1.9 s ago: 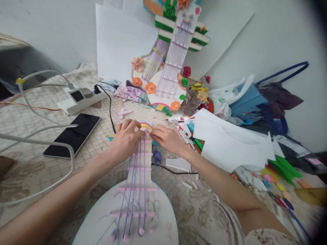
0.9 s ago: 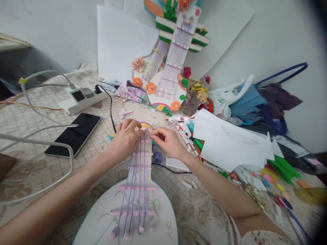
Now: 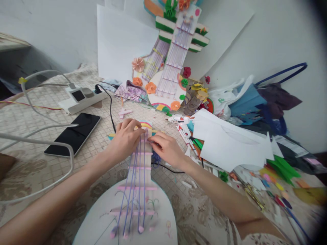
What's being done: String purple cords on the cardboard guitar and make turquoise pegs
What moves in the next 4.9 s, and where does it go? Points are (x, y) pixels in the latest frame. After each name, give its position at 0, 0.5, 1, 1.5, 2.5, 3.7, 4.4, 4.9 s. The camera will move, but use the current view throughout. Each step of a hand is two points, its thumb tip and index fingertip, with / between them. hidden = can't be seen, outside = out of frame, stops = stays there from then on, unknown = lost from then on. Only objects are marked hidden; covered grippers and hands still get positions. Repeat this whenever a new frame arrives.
white cardboard guitar: (134, 199) (134, 200) (133, 199) (133, 201) (133, 202) (132, 205) (132, 206) (132, 209)
purple cord with yarn ball: (156, 159) (155, 158) (155, 159) (155, 160) (155, 162) (154, 175) (155, 179) (156, 180)
left hand: (140, 134)/(146, 133) (140, 134)/(146, 132) (139, 133)/(146, 132) (136, 133)/(143, 131) (144, 157)/(153, 151) (143, 159)/(152, 155) (152, 164)/(151, 166) (152, 165)/(153, 168)
right hand: (151, 143)/(147, 144) (151, 142)/(144, 144) (154, 145)/(147, 145) (155, 150)/(149, 150) (155, 154)/(153, 157) (158, 170)/(151, 165) (158, 173)/(153, 170) (162, 182)/(156, 176)

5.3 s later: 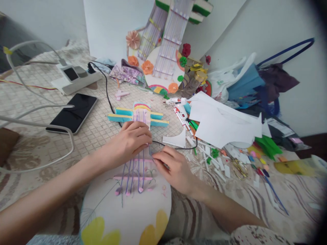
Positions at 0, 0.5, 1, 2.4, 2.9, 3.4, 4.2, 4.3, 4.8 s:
white cardboard guitar: (132, 174) (133, 176) (133, 180) (138, 158) (138, 156) (138, 154) (137, 156) stops
purple cord with yarn ball: (152, 156) (159, 159) (162, 164) (154, 150) (153, 150) (157, 147) (163, 144) stops
left hand: (150, 144)/(152, 145) (153, 166)/(153, 167) (153, 169)/(156, 169) (128, 150)/(134, 133) (144, 130)/(148, 123) (157, 149)/(161, 151) (153, 151)/(155, 155) stops
right hand: (157, 160)/(152, 161) (157, 173)/(153, 173) (151, 199)/(152, 183) (155, 155)/(153, 153) (154, 155)/(152, 153) (155, 155)/(153, 155) (159, 156)/(155, 155) stops

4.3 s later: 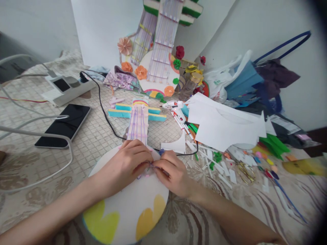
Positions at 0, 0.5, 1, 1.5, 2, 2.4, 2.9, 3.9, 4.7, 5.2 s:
purple cord with yarn ball: (160, 154) (160, 152) (161, 154) (162, 155) (162, 157) (163, 159) (166, 162) (165, 159) stops
white hot glue gun: (174, 107) (174, 107) (174, 107) (174, 107) (174, 107) (174, 107) (174, 107) (184, 101) (229, 117) (191, 199)
left hand: (150, 162)/(153, 167) (152, 163)/(151, 169) (151, 163)/(150, 169) (150, 162)/(150, 168) (149, 162)/(150, 168) (149, 163)/(150, 168) (148, 164)/(148, 170) (148, 167)/(147, 173) (148, 162)/(145, 168) (148, 164)/(146, 169)
right hand: (156, 168)/(152, 167) (157, 167)/(153, 167) (179, 152)/(176, 152) (244, 119)/(231, 125) (168, 160)/(160, 159) (170, 160)/(167, 162) (174, 182)/(167, 177) (181, 109)/(183, 113) (222, 125)/(212, 120) (192, 200)/(188, 195)

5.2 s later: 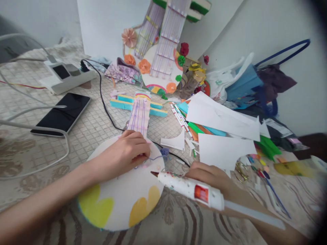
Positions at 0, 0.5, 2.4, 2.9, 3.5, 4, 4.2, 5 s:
white hot glue gun: (192, 189) (174, 187) (235, 136) (182, 104) (179, 106) stops
right hand: (190, 191)/(186, 187) (181, 186)/(179, 188) (229, 146)/(215, 142) (180, 109)/(180, 108) (181, 119)/(182, 109) (175, 152)/(173, 153) (176, 151)/(175, 153) (169, 160)/(162, 154)

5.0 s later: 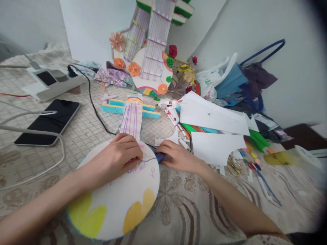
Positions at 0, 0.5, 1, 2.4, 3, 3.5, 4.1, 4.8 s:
purple cord with yarn ball: (159, 157) (160, 155) (146, 165) (165, 159) (166, 157) (166, 155) (139, 166) (140, 165)
right hand: (163, 160)/(156, 155) (166, 160)/(159, 153) (152, 168)/(151, 173) (145, 188)/(141, 187) (147, 183)/(145, 184) (149, 173)/(147, 174) (143, 168)/(145, 168) (142, 166)/(146, 168)

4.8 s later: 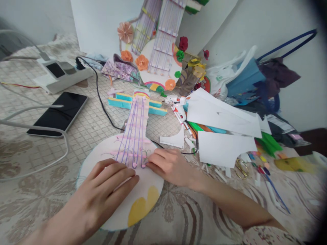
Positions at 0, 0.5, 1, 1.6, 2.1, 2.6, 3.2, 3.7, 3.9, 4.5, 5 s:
left hand: (123, 189)/(140, 183) (131, 176)/(142, 172) (135, 169)/(145, 165) (138, 169)/(145, 167) stops
right hand: (148, 163)/(151, 165) (148, 163)/(153, 164) (147, 163)/(153, 165) (147, 164)/(153, 165) (148, 163)/(153, 165) (147, 163)/(152, 164) (147, 163)/(153, 165) (147, 163)/(152, 165) (148, 163)/(152, 164) (147, 161)/(152, 163) (153, 156)/(152, 160)

